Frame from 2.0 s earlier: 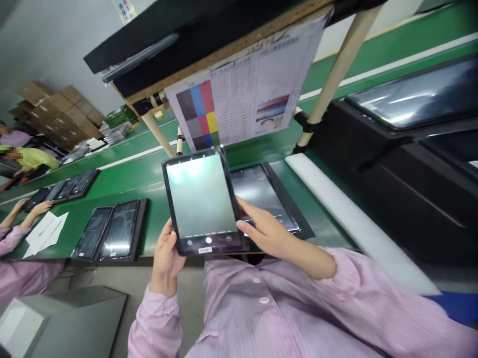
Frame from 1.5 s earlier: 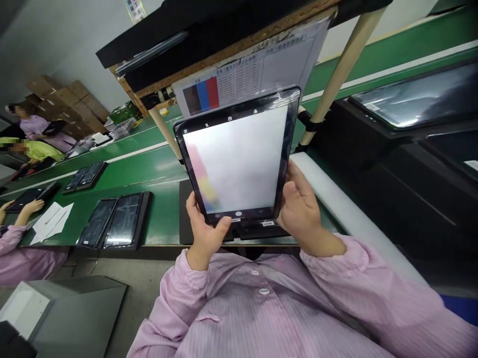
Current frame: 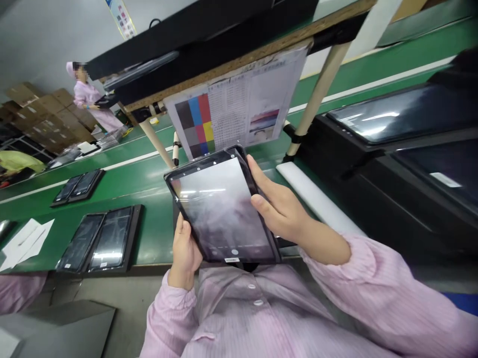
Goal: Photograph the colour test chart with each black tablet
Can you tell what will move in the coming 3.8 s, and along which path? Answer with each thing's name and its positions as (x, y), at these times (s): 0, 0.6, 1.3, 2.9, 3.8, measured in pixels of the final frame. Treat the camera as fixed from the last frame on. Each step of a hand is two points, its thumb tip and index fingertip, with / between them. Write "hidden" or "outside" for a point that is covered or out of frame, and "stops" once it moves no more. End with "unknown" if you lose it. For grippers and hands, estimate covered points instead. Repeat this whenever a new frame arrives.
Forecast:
black tablet: (223, 209) (198, 222) (184, 225) stops
black tablet: (252, 205) (252, 205) (275, 199) (232, 184) (257, 199)
left hand: (186, 219)/(185, 206) (175, 211)/(174, 207) (253, 221)/(232, 201) (202, 226)/(186, 205) (220, 210)/(214, 200)
right hand: (249, 196)/(247, 156) (283, 200)/(277, 192) (300, 185)/(299, 173) (281, 173)/(243, 179) (297, 162)/(275, 154)

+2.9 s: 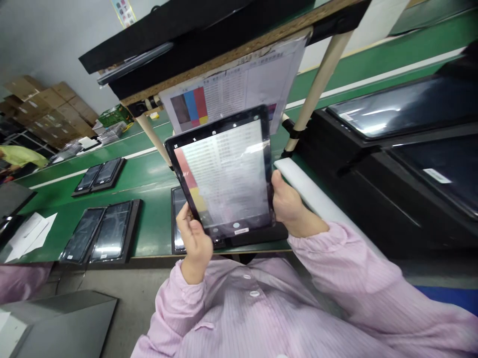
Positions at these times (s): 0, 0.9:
black tablet: (226, 179) (251, 194)
left hand: (195, 219)/(181, 199) (214, 204)/(210, 195)
right hand: (272, 168)/(238, 174) (290, 156)/(270, 150)

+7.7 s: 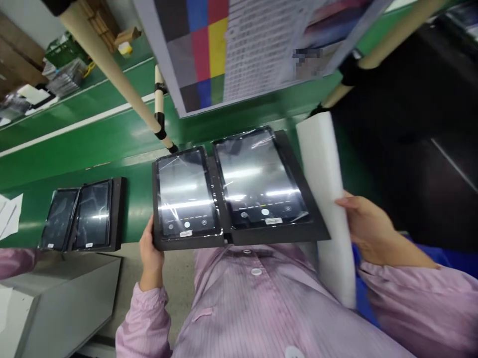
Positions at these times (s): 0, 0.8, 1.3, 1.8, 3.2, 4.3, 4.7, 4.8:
black tablet: (185, 195) (185, 195) (185, 195) (185, 195) (179, 194) (250, 139) stops
white foam strip: (329, 207) (337, 194) (343, 197) (332, 176) (459, 253) stops
left hand: (146, 229)/(155, 215) (265, 232)/(268, 214) (251, 230)/(268, 205) (204, 240)/(208, 226) (149, 222)/(150, 206) (259, 217)/(180, 187) (258, 222)/(179, 187) (212, 228)/(177, 182)
right hand: (325, 195)/(300, 180) (352, 225)/(358, 187) (359, 227)/(360, 187) (309, 177)/(341, 156) (243, 217)/(233, 186) (342, 154)/(280, 152) (348, 158)/(275, 152) (365, 162)/(272, 156)

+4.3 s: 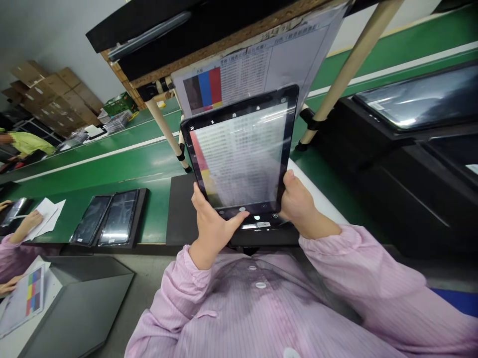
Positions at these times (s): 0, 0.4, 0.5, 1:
black tablet: (240, 159) (239, 156) (237, 157) (234, 181)
left hand: (247, 209)/(195, 182) (245, 210)/(194, 183) (213, 203)/(193, 181) (197, 200)/(192, 183)
right hand: (284, 165)/(260, 167) (284, 165)/(256, 167) (289, 166)/(255, 169) (282, 162)/(279, 110)

